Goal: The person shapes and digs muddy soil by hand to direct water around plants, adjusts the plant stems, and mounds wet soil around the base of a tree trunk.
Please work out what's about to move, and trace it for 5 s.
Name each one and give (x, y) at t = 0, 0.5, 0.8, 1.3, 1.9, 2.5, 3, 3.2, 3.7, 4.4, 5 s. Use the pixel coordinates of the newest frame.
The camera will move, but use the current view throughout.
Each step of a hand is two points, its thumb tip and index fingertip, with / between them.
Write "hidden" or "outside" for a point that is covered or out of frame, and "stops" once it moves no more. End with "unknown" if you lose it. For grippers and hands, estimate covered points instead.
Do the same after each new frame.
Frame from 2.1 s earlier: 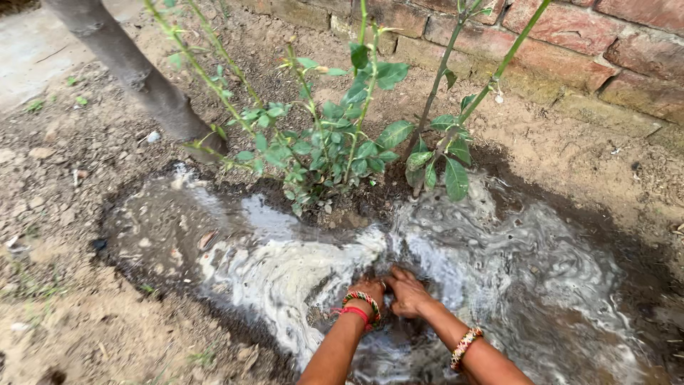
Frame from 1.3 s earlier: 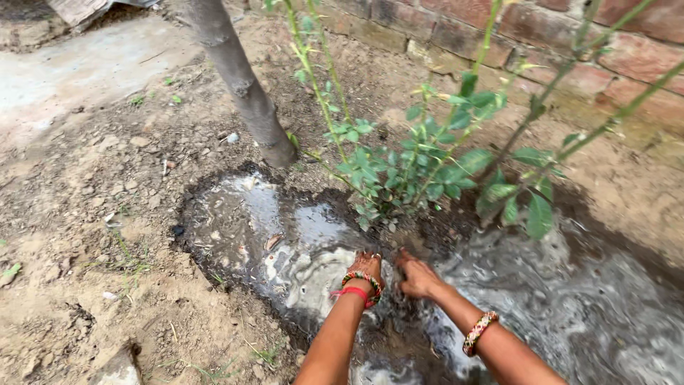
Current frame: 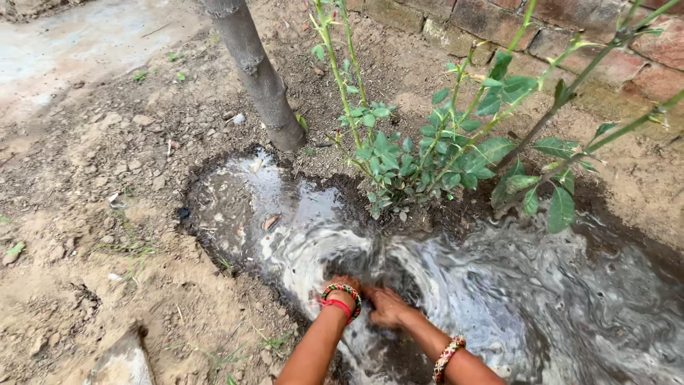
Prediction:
left hand: (355, 296)/(351, 286) (353, 315)/(350, 303) (375, 317)/(378, 291) (367, 340)/(378, 317) (317, 341)/(322, 324) (340, 326)/(340, 316) (386, 358)/(387, 340) (383, 366)/(385, 351) outside (331, 311)/(332, 285) (291, 294)/(289, 292)
right hand: (376, 315)/(366, 287) (377, 343)/(362, 318) (399, 328)/(410, 287) (391, 361)/(396, 320) (338, 374)/(336, 341) (392, 349)/(376, 328) (406, 372)/(404, 335) (410, 379)/(400, 348) outside (362, 329)/(362, 299) (312, 322)/(311, 295)

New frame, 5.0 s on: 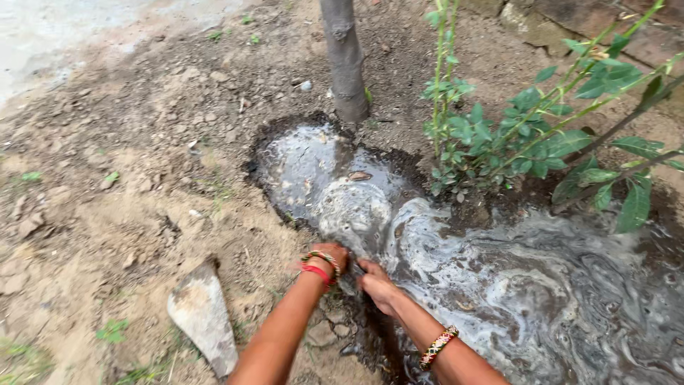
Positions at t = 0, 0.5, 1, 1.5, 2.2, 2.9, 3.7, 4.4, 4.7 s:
left hand: (340, 258)/(337, 256) (311, 269)/(313, 262) (328, 235)/(339, 225) (301, 240)/(300, 239) (365, 266)/(364, 261) (358, 307)/(358, 302) (418, 297)/(413, 286) (431, 354)/(433, 340) (433, 358)/(433, 351)
right hand: (360, 285)/(359, 261) (352, 289)/(329, 269) (360, 256)/(363, 232) (319, 266)/(321, 235) (399, 294)/(399, 265) (371, 339)/(384, 307) (451, 315)/(456, 290) (468, 363)/(465, 339) outside/(456, 364)

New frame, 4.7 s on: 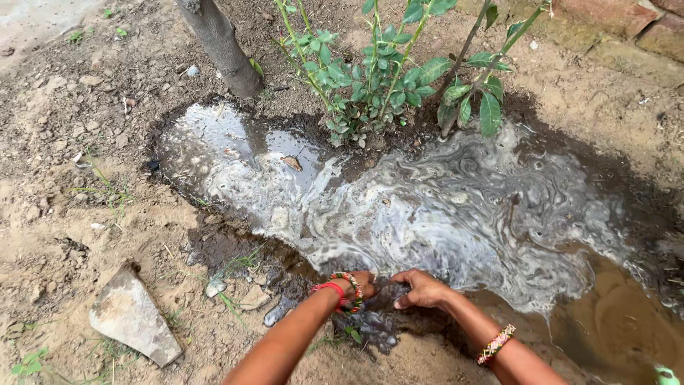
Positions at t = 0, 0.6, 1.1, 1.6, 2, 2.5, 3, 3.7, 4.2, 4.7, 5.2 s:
left hand: (371, 290)/(371, 285) (326, 315)/(340, 300) (411, 260)/(408, 240) (424, 277)/(418, 263) (408, 295)/(409, 290) (365, 315)/(369, 305) (443, 265)/(443, 252) (442, 280)/(440, 273) (416, 317)/(428, 305) (459, 303)/(444, 292) (462, 281)/(454, 271)
right hand: (397, 308)/(387, 288) (378, 319)/(362, 302) (434, 266)/(437, 233) (439, 286)/(437, 269) (434, 314)/(428, 293) (410, 338)/(392, 316) (481, 266)/(482, 241) (473, 293)/(467, 277) (466, 333)/(458, 305) (498, 294)/(490, 281) (475, 280)/(474, 268)

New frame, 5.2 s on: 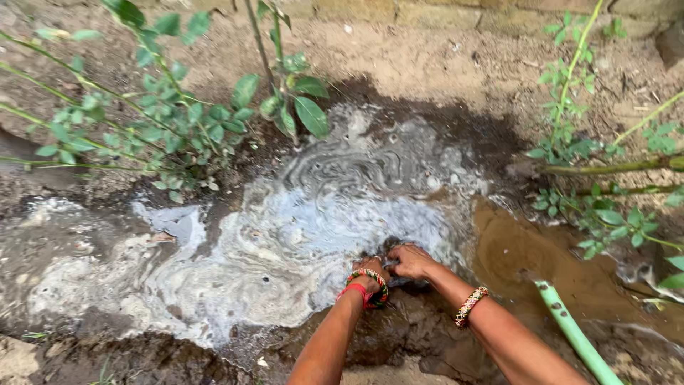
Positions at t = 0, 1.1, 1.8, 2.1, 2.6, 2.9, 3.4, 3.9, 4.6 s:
left hand: (387, 274)/(378, 267) (448, 341)/(442, 327) (431, 317)/(419, 302) (426, 317)/(418, 307) (429, 304)/(415, 293) (422, 274)/(409, 263) (420, 264)/(409, 230) (422, 288)/(415, 267) (407, 253)/(392, 254)
right hand: (393, 269)/(391, 257) (483, 347)/(475, 336) (448, 303)/(460, 278) (445, 337)/(441, 316) (465, 267)/(463, 258) (464, 238)/(473, 216) (455, 254)/(455, 221) (449, 287)/(442, 257) (442, 258)/(455, 257)

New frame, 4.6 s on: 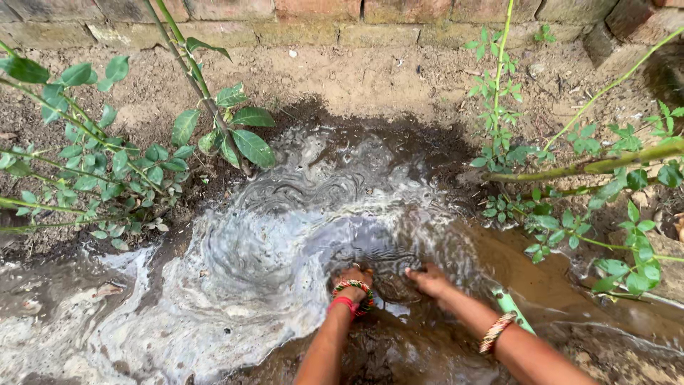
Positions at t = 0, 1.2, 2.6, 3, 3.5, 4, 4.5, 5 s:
left hand: (373, 271)/(358, 272) (406, 289)/(395, 288) (364, 265)/(360, 244) (369, 264)/(369, 256) (402, 250)/(398, 217) (388, 271)/(386, 265) (362, 297)/(373, 292) (318, 305)/(316, 296)
right hand: (407, 273)/(420, 270) (407, 282)/(400, 290) (378, 268)/(375, 237) (402, 254)/(388, 247) (423, 251)/(419, 217) (428, 266)/(417, 260) (400, 289)/(383, 277) (386, 297)/(376, 291)

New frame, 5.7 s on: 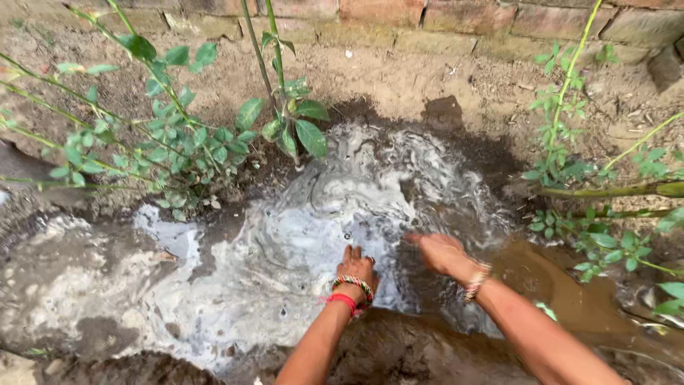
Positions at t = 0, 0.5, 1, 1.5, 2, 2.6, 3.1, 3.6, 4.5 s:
green garden hose: (546, 312) (569, 351) outside outside outside outside outside outside outside
left hand: (375, 279)/(371, 263) (400, 283)/(392, 263) (498, 271)/(495, 268) (538, 292)/(540, 306) (520, 286)/(539, 293) (497, 282)/(513, 290) (518, 291)/(522, 301) (505, 288)/(534, 301) (569, 286)/(563, 288)
right hand: (423, 245)/(419, 243) (449, 266)/(446, 244) (520, 317)/(520, 293) (557, 287)/(554, 309) (532, 295)/(527, 308) (526, 287)/(525, 304) (529, 277)/(537, 295) (557, 304)/(544, 314) (574, 349)/(565, 336)

